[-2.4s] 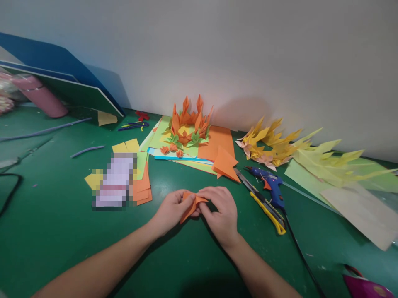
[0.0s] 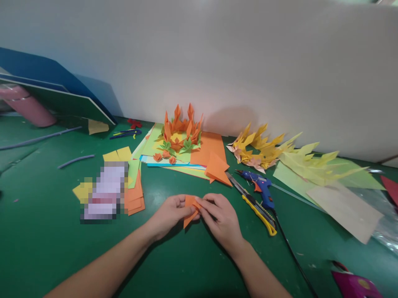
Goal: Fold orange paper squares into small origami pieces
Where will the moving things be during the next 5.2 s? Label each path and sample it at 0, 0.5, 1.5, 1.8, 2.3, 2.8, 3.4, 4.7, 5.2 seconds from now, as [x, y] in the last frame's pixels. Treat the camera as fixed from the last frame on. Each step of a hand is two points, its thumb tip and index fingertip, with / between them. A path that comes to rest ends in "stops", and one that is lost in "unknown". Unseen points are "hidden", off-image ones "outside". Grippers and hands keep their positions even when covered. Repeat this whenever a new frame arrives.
folded orange paper piece: [192, 209] [192, 209] [191, 206] [190, 208] [195, 206] [198, 210] [196, 213] [201, 207] [199, 206]
left hand: [202, 209]/[203, 206] [204, 212]/[202, 204] [201, 206]/[198, 201] [200, 207]/[198, 203] [196, 206]/[197, 204] [201, 210]/[198, 206] [202, 213]/[194, 208] [203, 217]/[197, 198] [198, 212]/[189, 205]
right hand: [201, 207]/[193, 199] [202, 205]/[195, 200] [205, 205]/[196, 200] [201, 207]/[197, 203] [202, 207]/[202, 197] [202, 209]/[202, 200] [201, 206]/[206, 203] [205, 206]/[202, 203] [202, 207]/[201, 207]

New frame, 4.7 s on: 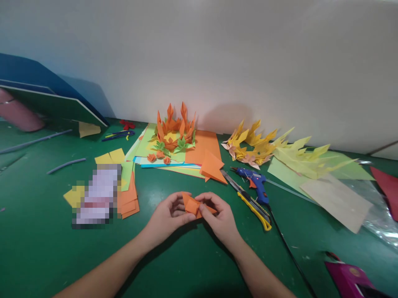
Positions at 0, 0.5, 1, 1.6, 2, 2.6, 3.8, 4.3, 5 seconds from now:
folded orange paper piece: [195, 207] [194, 206] [194, 208] [194, 209] [193, 208] [191, 211] [191, 214] [191, 210] [186, 199]
left hand: [197, 216]/[191, 198] [193, 212]/[183, 205] [195, 212]/[186, 204] [194, 209]/[188, 204] [195, 210]/[186, 205] [194, 212]/[182, 205] [194, 206]/[185, 211] [189, 202]/[182, 208] [183, 200]/[184, 199]
right hand: [200, 206]/[196, 203] [196, 206]/[196, 206] [198, 207]/[200, 210] [198, 207]/[200, 210] [196, 208]/[198, 211] [195, 209]/[196, 213] [191, 210]/[193, 213] [191, 213]/[194, 198] [196, 206]/[195, 203]

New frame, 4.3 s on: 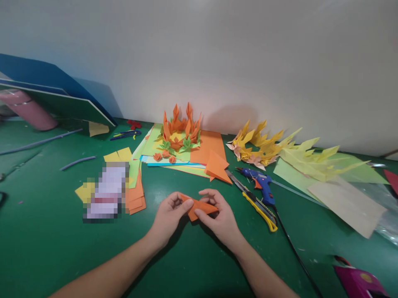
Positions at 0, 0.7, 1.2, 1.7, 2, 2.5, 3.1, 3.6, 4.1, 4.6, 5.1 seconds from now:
folded orange paper piece: [197, 207] [192, 197] [191, 196] [189, 197] [189, 199] [189, 199] [189, 197] [190, 197] [190, 197] [191, 198] [192, 200]
left hand: [195, 199]/[188, 205] [189, 197]/[190, 197] [187, 198]/[190, 194] [187, 196]/[188, 195] [189, 199]/[190, 198] [189, 201]/[193, 200] [188, 201]/[194, 199] [190, 206]/[196, 200] [191, 206]/[198, 201] [191, 205]/[197, 203] [195, 207]/[198, 203]
right hand: [197, 211]/[199, 195] [202, 203]/[201, 200] [202, 203]/[201, 204] [196, 208]/[201, 212] [196, 209]/[199, 214] [196, 208]/[194, 210] [194, 209]/[193, 211] [196, 208]/[193, 211] [196, 207]/[194, 211] [196, 207]/[197, 208] [199, 203]/[200, 209]

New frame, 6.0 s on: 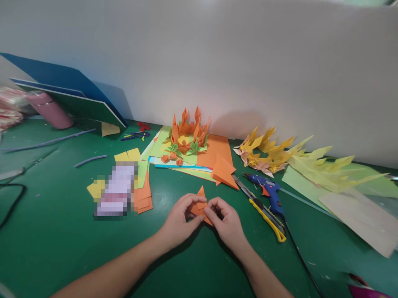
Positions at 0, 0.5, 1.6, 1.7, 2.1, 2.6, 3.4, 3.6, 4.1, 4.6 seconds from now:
left hand: [203, 217]/[207, 203] [207, 219]/[207, 204] [211, 222]/[200, 200] [211, 221]/[200, 200] [209, 217]/[202, 200] [206, 206]/[199, 195] [201, 203]/[197, 203] [197, 203]/[199, 202] [202, 207]/[198, 198] [201, 204]/[193, 198]
right hand: [205, 208]/[207, 213] [206, 207]/[209, 216] [207, 208]/[210, 222] [208, 206]/[211, 222] [208, 203]/[212, 217] [206, 202]/[209, 215] [206, 206]/[207, 207] [208, 205]/[207, 203] [206, 209]/[204, 194] [208, 208]/[205, 199]

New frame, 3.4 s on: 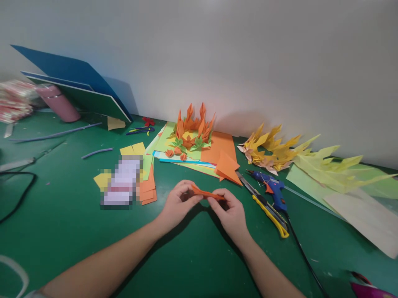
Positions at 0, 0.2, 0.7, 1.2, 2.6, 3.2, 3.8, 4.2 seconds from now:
folded orange paper piece: [206, 194] [206, 198] [206, 196] [203, 197] [202, 211] [203, 206] [202, 203] [202, 203]
left hand: [204, 196]/[200, 196] [201, 196]/[202, 195] [205, 199]/[202, 191] [205, 197]/[196, 191] [207, 197]/[203, 203] [211, 205]/[207, 191] [211, 205]/[207, 197] [211, 206]/[207, 197]
right hand: [209, 199]/[210, 201] [211, 198]/[209, 196] [209, 201]/[208, 187] [211, 201]/[208, 192] [211, 201]/[207, 202] [213, 200]/[210, 200] [211, 200]/[208, 200] [210, 200]/[205, 201]

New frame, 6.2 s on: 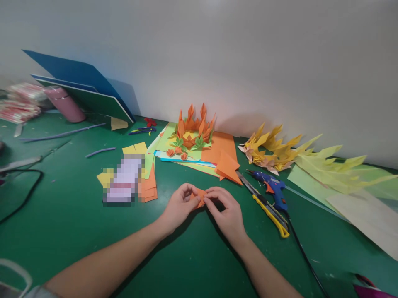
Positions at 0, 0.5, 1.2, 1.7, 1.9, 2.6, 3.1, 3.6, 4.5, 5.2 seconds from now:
folded orange paper piece: [199, 198] [199, 201] [197, 197] [199, 202] [198, 200] [205, 203] [200, 195] stops
left hand: [207, 196]/[196, 195] [207, 197]/[201, 196] [205, 199]/[194, 186] [207, 201]/[198, 191] [203, 194]/[193, 186] [210, 205]/[201, 192] [202, 188]/[192, 195] [200, 187]/[187, 184] [202, 193]/[199, 187] [199, 196]/[201, 188]
right hand: [206, 198]/[204, 200] [206, 198]/[201, 199] [205, 197]/[206, 196] [208, 197]/[208, 201] [212, 193]/[207, 190] [207, 199]/[207, 202] [205, 200]/[209, 191] [206, 198]/[210, 196] [206, 199]/[207, 199] [206, 200]/[208, 201]

